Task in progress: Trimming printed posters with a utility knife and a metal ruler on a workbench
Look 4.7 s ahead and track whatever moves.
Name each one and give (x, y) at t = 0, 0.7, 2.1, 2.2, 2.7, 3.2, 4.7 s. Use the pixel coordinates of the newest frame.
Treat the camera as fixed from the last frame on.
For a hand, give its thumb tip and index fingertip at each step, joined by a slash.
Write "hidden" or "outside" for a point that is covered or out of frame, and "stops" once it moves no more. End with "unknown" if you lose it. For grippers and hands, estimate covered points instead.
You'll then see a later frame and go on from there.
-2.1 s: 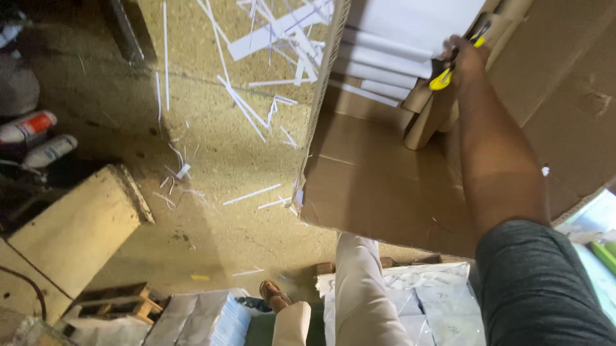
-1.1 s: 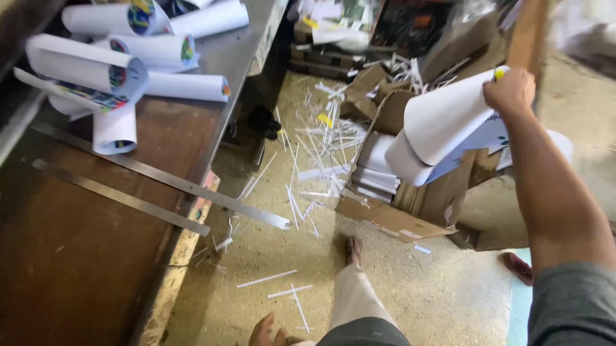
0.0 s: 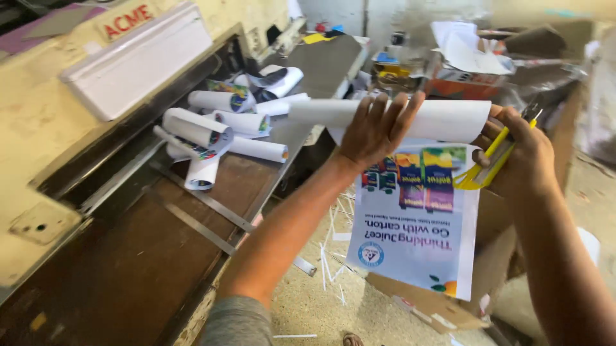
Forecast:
yellow utility knife: (499, 152) (300, 185) (264, 250) (257, 247) (260, 214) (229, 342) (187, 331)
curled printed juice poster: (414, 178) (145, 225) (143, 303) (150, 302) (149, 273) (160, 264) (152, 266)
shorter steel ruler: (195, 225) hidden (195, 216) (190, 213) (196, 170) (163, 301) (128, 310)
left hand: (405, 110)/(418, 95) outside outside/(137, 329) outside/(138, 333) (157, 332)/(139, 304) (139, 317)/(106, 297) (134, 312)/(93, 288)
right hand: (502, 111)/(484, 113) (278, 191)/(286, 181) (248, 269)/(250, 243) (247, 257)/(241, 235) (257, 215)/(247, 203) (219, 345)/(224, 331) (175, 340)/(179, 344)

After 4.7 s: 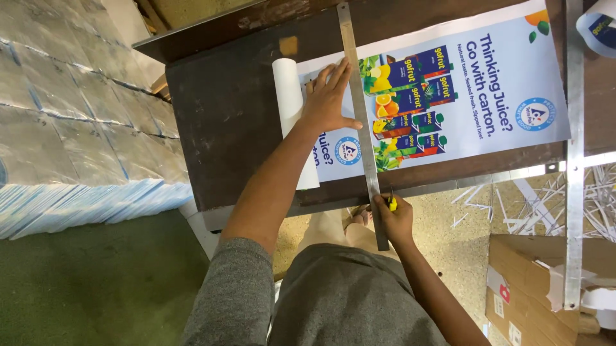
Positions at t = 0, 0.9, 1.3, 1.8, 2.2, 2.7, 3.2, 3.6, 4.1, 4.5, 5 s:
yellow utility knife: (392, 202) (391, 202) (392, 202) (392, 201) (392, 203) (390, 203) (399, 99) (368, 52) (362, 56) (369, 96) (403, 199)
curled printed juice poster: (419, 101) (418, 104) (417, 103) (417, 102) (417, 104) (414, 106) (419, 99) (417, 101) (416, 101) (416, 99) (323, 122)
right hand: (377, 198)/(376, 201) (377, 198)/(374, 204) (377, 196)/(373, 204) (377, 196)/(374, 203) (377, 197)/(374, 204) (376, 198)/(373, 205) (392, 112)/(402, 92) (369, 63)/(376, 50) (363, 72)/(366, 57) (370, 113)/(371, 97) (403, 211)/(408, 189)

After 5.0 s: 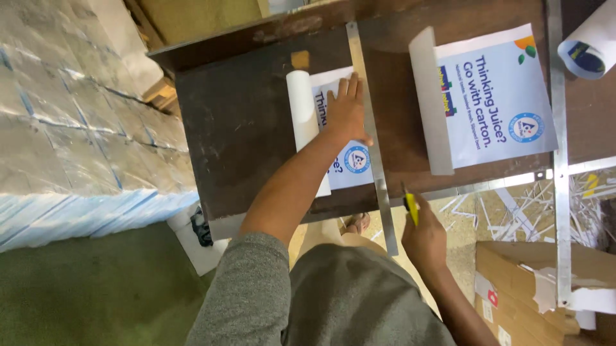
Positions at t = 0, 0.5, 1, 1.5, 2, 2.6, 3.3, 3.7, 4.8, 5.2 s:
yellow utility knife: (411, 206) (395, 207) (397, 203) (395, 204) (396, 204) (394, 205) (392, 132) (371, 68) (393, 206) (393, 185)
right hand: (411, 216)/(416, 196) (379, 209)/(390, 208) (382, 206)/(388, 216) (379, 206)/(385, 216) (378, 205)/(384, 215) (379, 206)/(382, 215) (384, 142)/(393, 138) (371, 81)/(375, 61) (397, 218)/(391, 198) (395, 195)/(394, 180)

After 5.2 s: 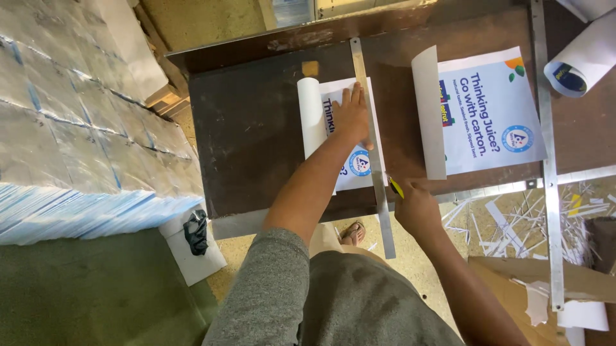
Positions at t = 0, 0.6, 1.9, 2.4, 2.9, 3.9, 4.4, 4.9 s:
yellow utility knife: (397, 188) (413, 212) (404, 228) (400, 306) (390, 305) outside (415, 310) (389, 239)
curled printed juice poster: (342, 136) (337, 136) (333, 143) (331, 138) (323, 136) (335, 170) (337, 167) (332, 136)
shorter steel ruler: (372, 148) (372, 148) (378, 161) (388, 216) (382, 217) (415, 253) (391, 225) (373, 151)
thin white paper strip: (378, 133) (390, 187) hidden hidden hidden hidden hidden hidden
left hand: (370, 150)/(361, 91) (370, 149)/(359, 105) (308, 141)/(307, 102) (324, 104)/(334, 80) (325, 173)/(340, 157) (363, 202)/(372, 191) (363, 207)/(361, 192) (360, 197)/(356, 189)
right hand: (398, 198)/(397, 184) (420, 227)/(420, 210) (403, 233)/(406, 205) (396, 307)/(407, 280) (391, 303)/(396, 283) outside/(457, 337) (409, 305)/(416, 287) (384, 236)/(393, 219)

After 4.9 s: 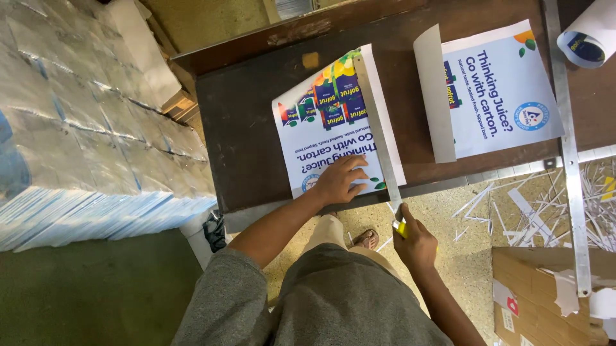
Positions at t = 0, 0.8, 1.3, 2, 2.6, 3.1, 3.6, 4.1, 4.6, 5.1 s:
yellow utility knife: (400, 228) (390, 212) (407, 199) stops
shorter steel ruler: (379, 139) (370, 127) (375, 137) stops
left hand: (367, 186)/(363, 178) (373, 106)/(359, 69) (370, 118)/(358, 65) (371, 116)/(359, 63) (371, 121)/(359, 63) stops
right hand: (395, 225)/(403, 207) (381, 212)/(399, 199) (391, 198)/(392, 200) stops

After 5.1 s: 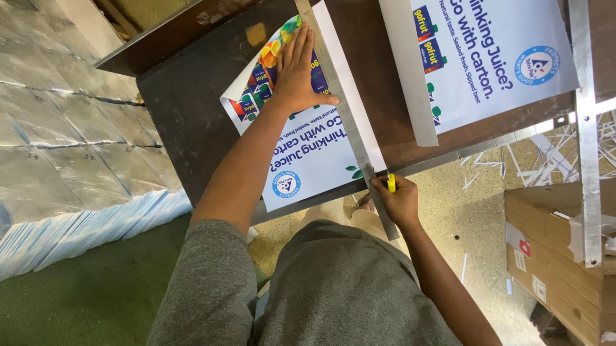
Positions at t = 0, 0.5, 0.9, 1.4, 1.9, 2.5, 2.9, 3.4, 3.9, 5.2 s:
yellow utility knife: (391, 182) (391, 182) (391, 182) (391, 182) (389, 181) (372, 96) (333, 4) (332, 18) (368, 140) (406, 211)
wider white paper strip: hidden hidden hidden hidden hidden hidden hidden hidden (354, 95) (401, 264)
left hand: (339, 100)/(311, 31) (341, 99)/(312, 31) (340, 99)/(312, 30) (340, 99)/(313, 30) (344, 112)/(317, 50) (348, 124)/(321, 59) (345, 95)/(321, 51) (352, 129)/(322, 55) (348, 123)/(319, 48) (349, 125)/(318, 50)
right hand: (373, 182)/(375, 184) (373, 182)/(375, 183) (373, 182)/(375, 182) (373, 181)/(374, 182) (371, 181)/(374, 183) (364, 122)/(382, 92) (342, 20)/outside (335, 27)/(331, 7) (377, 153)/(368, 130) (427, 239)/(416, 196)

